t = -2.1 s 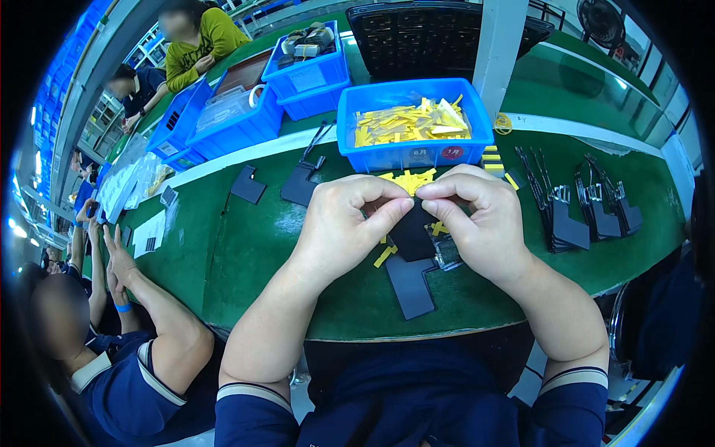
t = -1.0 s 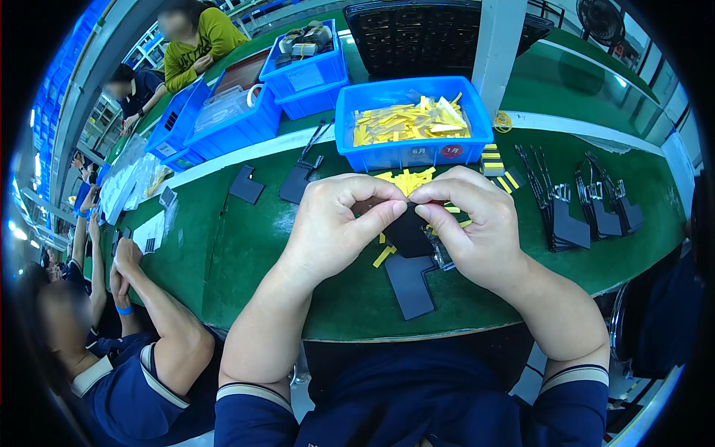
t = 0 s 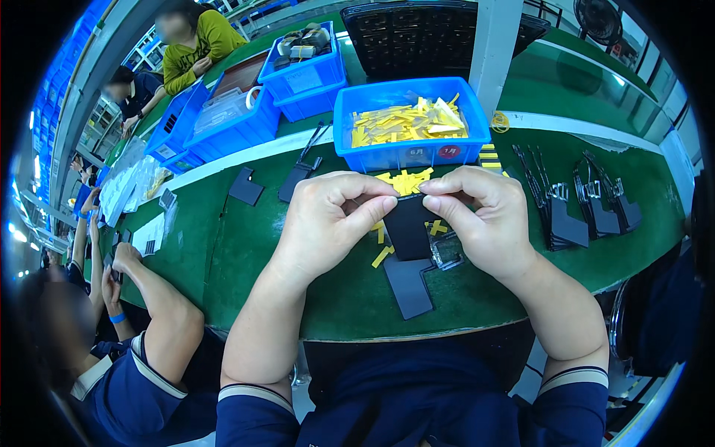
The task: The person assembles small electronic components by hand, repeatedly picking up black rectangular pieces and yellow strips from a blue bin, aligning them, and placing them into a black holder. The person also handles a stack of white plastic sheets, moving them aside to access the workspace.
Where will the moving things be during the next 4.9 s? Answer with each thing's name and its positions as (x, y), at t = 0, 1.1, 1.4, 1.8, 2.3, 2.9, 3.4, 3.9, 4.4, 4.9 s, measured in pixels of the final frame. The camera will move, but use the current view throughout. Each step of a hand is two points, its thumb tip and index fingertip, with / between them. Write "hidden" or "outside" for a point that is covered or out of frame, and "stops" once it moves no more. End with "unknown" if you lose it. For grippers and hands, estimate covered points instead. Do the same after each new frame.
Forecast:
black L-shaped piece with cable: (408, 229) (407, 227) (407, 234) (386, 225) (245, 183) stops
black L-shaped piece with cable: (292, 186) (292, 186) (292, 186) (292, 186) (292, 186) (293, 191) (293, 189) (329, 180) (412, 226) (414, 225)
left hand: (390, 203)/(387, 196) (387, 194)/(391, 191) (387, 207)/(387, 201) (370, 197)/(373, 187) (221, 178)/(224, 177) (328, 195)/(285, 179) (319, 189)/(279, 168) (340, 162)/(332, 149) (415, 216)/(406, 196) (408, 210)/(400, 195)
right hand: (430, 202)/(430, 193) (429, 200)/(421, 188) (427, 208)/(419, 199) (418, 205)/(412, 182) (424, 203)/(417, 176) (423, 209)/(417, 186) (421, 212)/(414, 189) (434, 188)/(430, 170) (437, 196)/(438, 184) (430, 195)/(425, 190)

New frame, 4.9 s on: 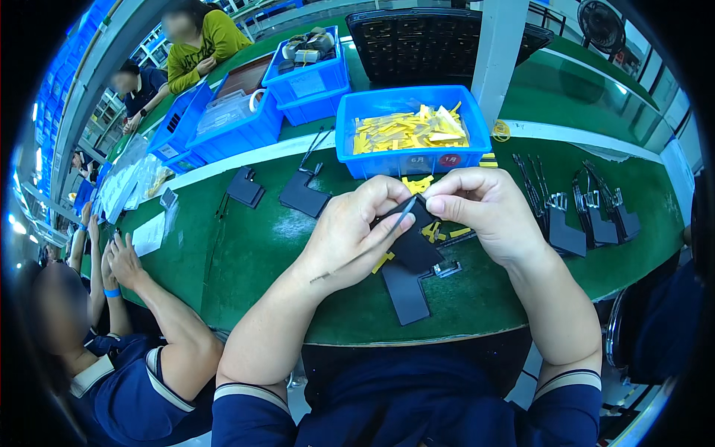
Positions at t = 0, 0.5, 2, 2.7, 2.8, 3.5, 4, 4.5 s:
black L-shaped piece with cable: (413, 239) (416, 242) (420, 232) (409, 255) (411, 240) (418, 224) (436, 223) (437, 223)
left hand: (408, 218)/(401, 203) (407, 226)/(402, 203) (410, 212)/(408, 200) (416, 228)/(413, 224) (413, 214)/(410, 205) (409, 214)/(402, 190) (415, 218)/(405, 206) (400, 210)/(395, 202)
right hand: (430, 205)/(426, 199) (429, 211)/(428, 204) (426, 221)/(434, 214) (421, 230)/(431, 219) (424, 218)/(431, 205) (417, 203)/(414, 196) stops

